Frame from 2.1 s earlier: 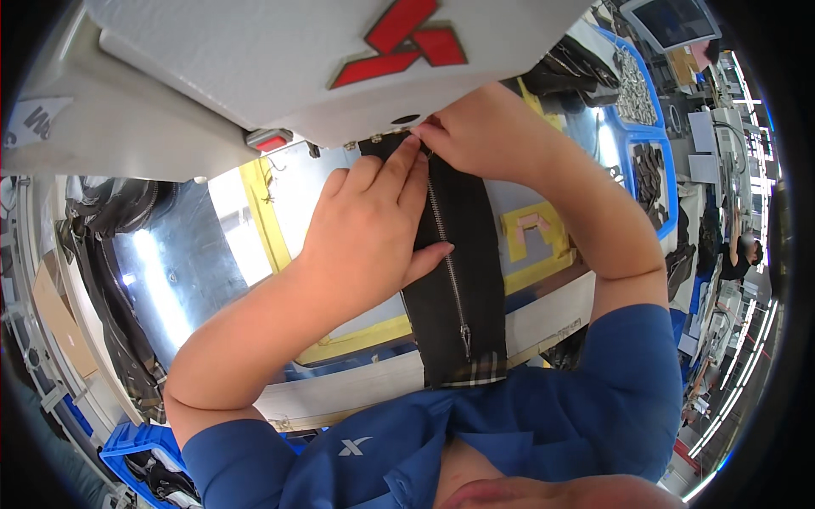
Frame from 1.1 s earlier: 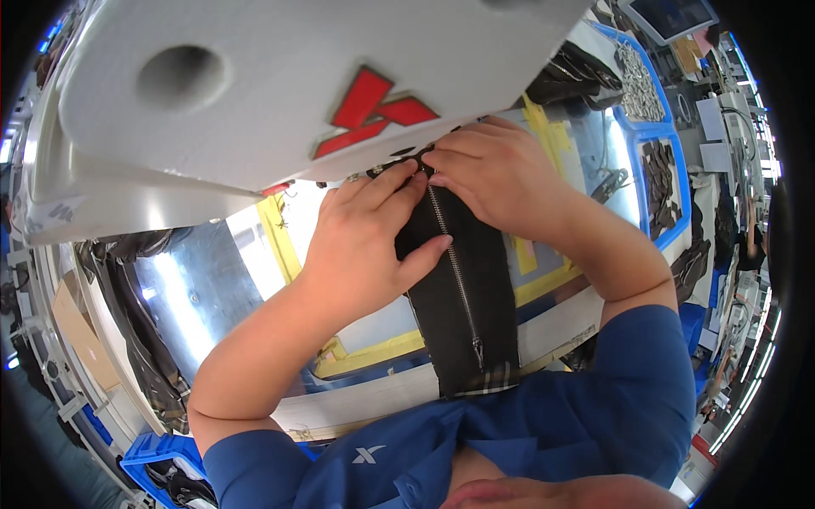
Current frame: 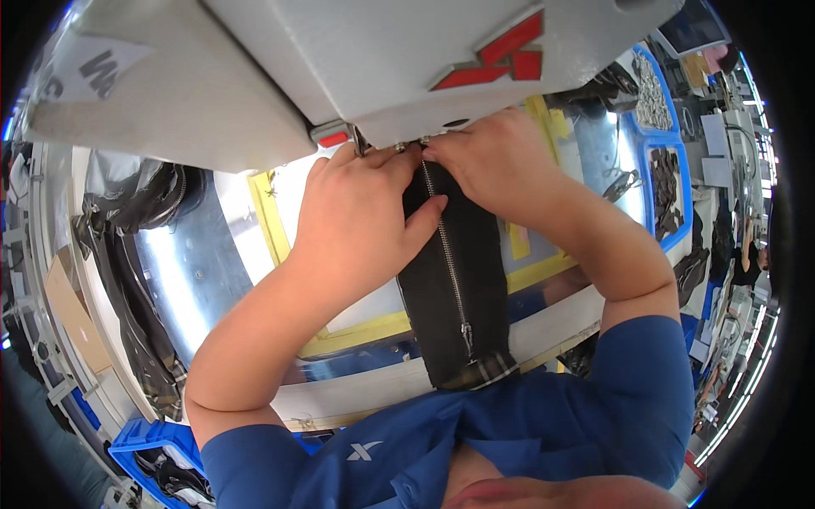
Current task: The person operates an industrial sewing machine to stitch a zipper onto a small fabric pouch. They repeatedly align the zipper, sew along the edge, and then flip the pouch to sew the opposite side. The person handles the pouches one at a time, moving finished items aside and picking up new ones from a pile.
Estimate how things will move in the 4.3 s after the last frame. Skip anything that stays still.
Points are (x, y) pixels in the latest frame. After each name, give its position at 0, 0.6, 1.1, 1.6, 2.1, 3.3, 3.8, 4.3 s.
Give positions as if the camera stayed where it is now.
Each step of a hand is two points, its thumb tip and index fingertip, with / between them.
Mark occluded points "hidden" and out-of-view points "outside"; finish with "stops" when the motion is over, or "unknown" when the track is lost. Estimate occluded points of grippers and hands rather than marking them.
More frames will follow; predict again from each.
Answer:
small black pouch with pale lining: (127, 181) (127, 181) hidden hidden hidden hidden (132, 135) (138, 126)
left hand: (429, 204)/(410, 155) (435, 217)/(415, 154) (445, 246)/(405, 148) (439, 285)/(403, 154) (437, 273)/(402, 149) (429, 256)/(393, 149) (156, 152)/(146, 145) (123, 157)/(108, 175)
right hand: (440, 155)/(437, 149) (447, 173)/(431, 141) (432, 195)/(425, 143) (423, 222)/(429, 146) (420, 214)/(426, 144) (423, 220)/(428, 136) (409, 211)/(424, 130) (410, 207)/(426, 127)

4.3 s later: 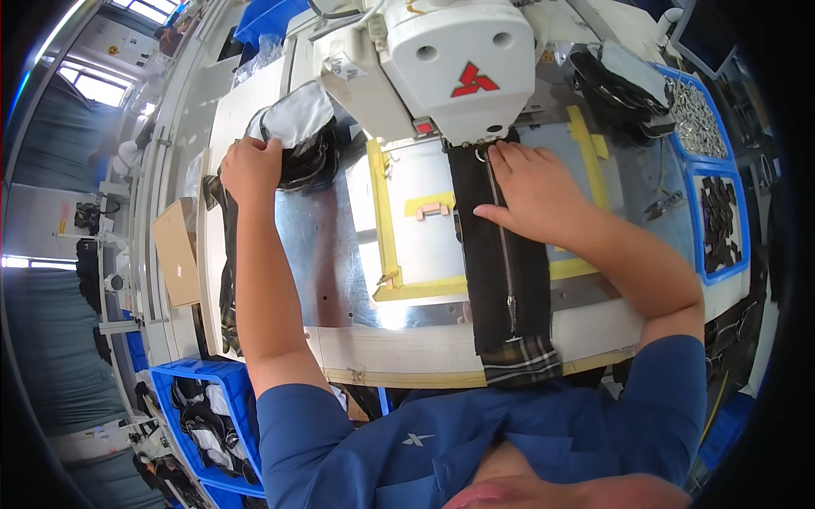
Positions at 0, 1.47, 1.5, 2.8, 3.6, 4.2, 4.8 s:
long black zipper panel with plaid lining: (504, 248) (507, 232) stops
small black pouch with pale lining: (293, 117) (499, 219) (499, 220) (501, 224) (486, 202) (482, 187) (482, 186)
left hand: (273, 138)/(255, 148) (474, 199)/(472, 174) (470, 200)/(468, 178) (479, 207)/(480, 197) (452, 156)/(439, 151) (448, 149)/(443, 135) (450, 149)/(448, 133)
right hand: (484, 207)/(499, 149) (522, 203)/(515, 183) (520, 203)/(514, 184) (504, 198)/(504, 193) (488, 149)/(499, 150) (490, 144)/(499, 143) (489, 144)/(500, 142)

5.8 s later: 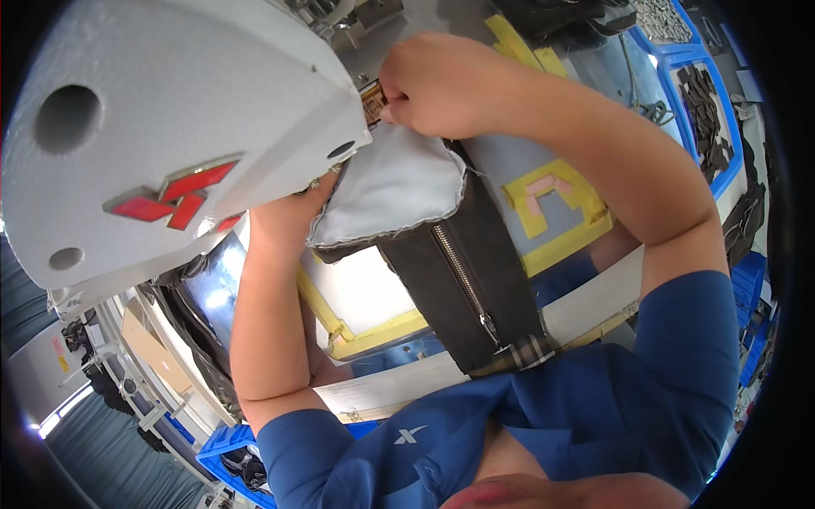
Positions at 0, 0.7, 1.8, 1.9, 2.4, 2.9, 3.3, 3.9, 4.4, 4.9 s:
long black zipper panel with plaid lining: (439, 235) (439, 235) (439, 235) (439, 235) (439, 235) (439, 235) (439, 235) (439, 235) (439, 235) (489, 285)
small black pouch with pale lining: (388, 188) (401, 181) (428, 185) (429, 184) (413, 183) (407, 188) (398, 191) (418, 177) (401, 178) (449, 180)
left hand: (338, 155)/(320, 137) (338, 159)/(326, 134) (423, 259)/(421, 188) (423, 259)/(419, 188) (428, 259)/(407, 203) (438, 255)/(410, 190) (432, 261)/(410, 197) (430, 267)/(447, 202) (429, 261)/(434, 192) (455, 248)/(455, 213)
right hand: (394, 112)/(418, 104) (399, 111)/(417, 101) (412, 106)/(397, 92) (412, 107)/(394, 93) (409, 117)/(391, 96) (397, 114)/(376, 96) (395, 110)/(371, 96) (418, 92)/(428, 87) outside (655, 181)/(663, 110)

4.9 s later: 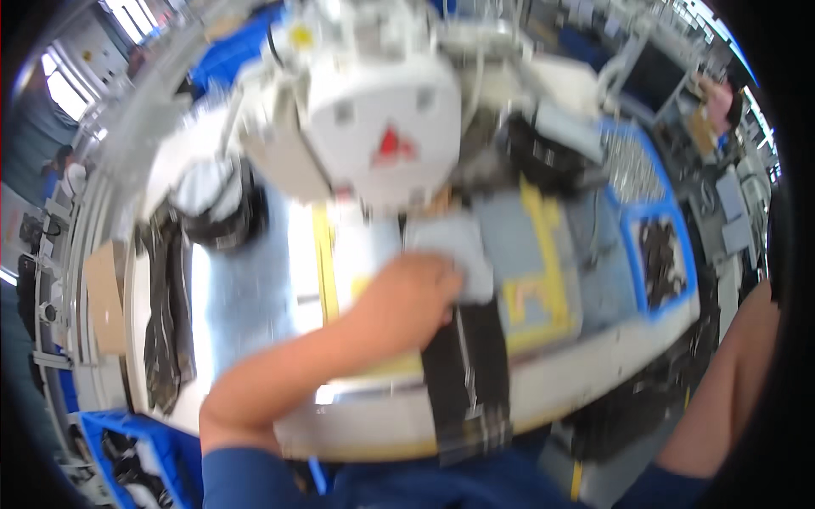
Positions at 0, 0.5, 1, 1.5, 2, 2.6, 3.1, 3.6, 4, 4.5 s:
long black zipper panel with plaid lining: (463, 331) (454, 361) (369, 415) (358, 443) (288, 288) (450, 325) (471, 330) (495, 301) (489, 300) (477, 297)
small black pouch with pale lining: (448, 257) (258, 290) (235, 373) (504, 269) (421, 437) (452, 445) (470, 432) (477, 427) (480, 425) (485, 423)
left hand: (437, 311)/(446, 281) (158, 311)/(161, 278) (252, 388)/(222, 323) (350, 491)/(315, 378) (220, 286)/(210, 167) (435, 282)/(434, 255) (448, 304)/(440, 270) (444, 351)/(468, 316) (432, 340)/(436, 326) (426, 376)/(452, 379)
right hand: (593, 263)/(598, 213) (611, 374)/(664, 143) (420, 433)/(430, 405) (451, 468)/(382, 413) (409, 426)/(378, 385) (450, 267)/(432, 235) (465, 291)/(446, 249) (491, 328)/(477, 243) (472, 343)/(461, 278) (460, 350)/(447, 292)

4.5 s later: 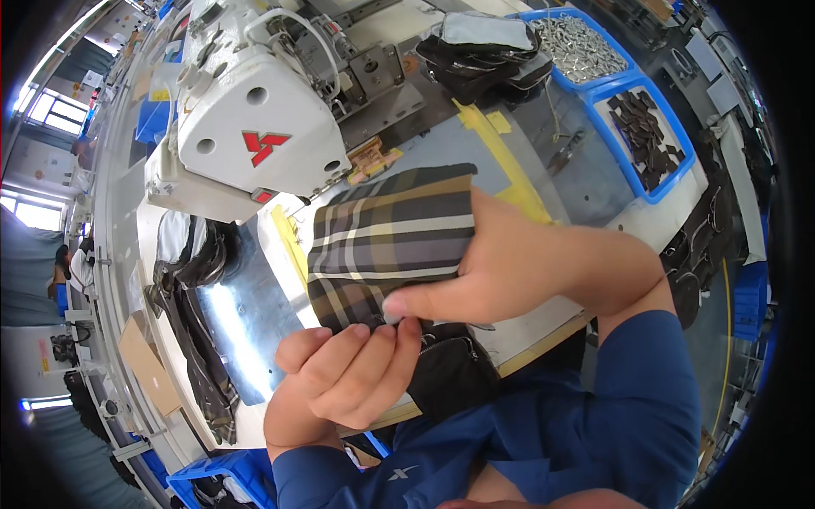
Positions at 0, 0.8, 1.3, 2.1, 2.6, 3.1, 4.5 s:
long black zipper panel with plaid lining: (392, 255) (381, 254) (373, 287) (376, 322) (365, 317) (368, 311) (382, 312)
small black pouch with pale lining: (452, 375) (454, 374) (439, 382) (444, 397) (431, 399) (415, 401) (424, 400)
left hand: (390, 337)/(410, 336) (384, 335)/(401, 335) (360, 333)/(368, 333) (369, 336)/(366, 346) (357, 375)/(331, 340) (352, 347)/(350, 333) (367, 368)/(360, 280)
right hand: (400, 308)/(371, 256) (384, 297)/(371, 263) (416, 291)/(375, 260) (417, 329)/(397, 316) (421, 330)/(408, 318) (422, 337)/(408, 326) (400, 288)/(397, 272)

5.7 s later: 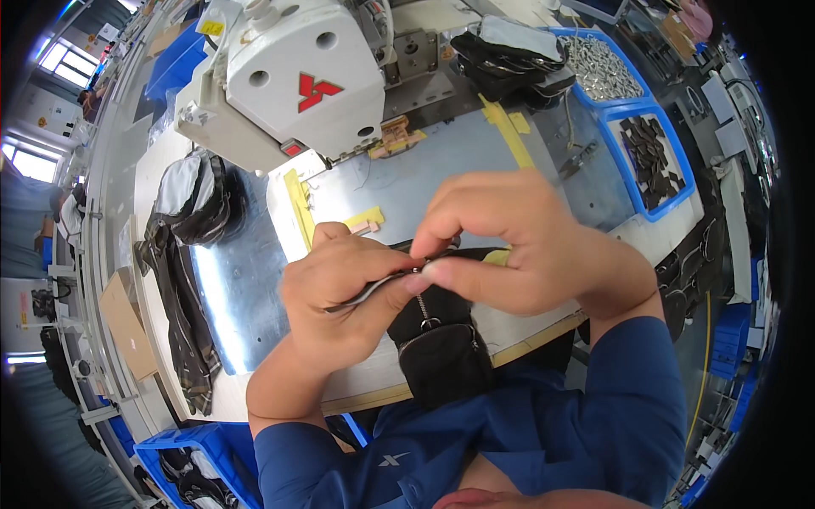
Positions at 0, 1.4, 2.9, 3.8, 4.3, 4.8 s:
long black zipper panel with plaid lining: (420, 290) (435, 259) (438, 242) stops
small black pouch with pale lining: (446, 364) (466, 377) (463, 330) (465, 325) (470, 336) (470, 354)
left hand: (424, 283)/(411, 264) (411, 219)/(377, 171) (439, 257)/(409, 169) (443, 261)/(411, 172) (436, 260)/(409, 175) (431, 251)/(409, 167)
right hand: (432, 274)/(430, 255) (419, 173)/(444, 170) (426, 226)/(421, 183) (426, 225)/(417, 181) (423, 224)/(416, 182) (606, 93)/(621, 103)

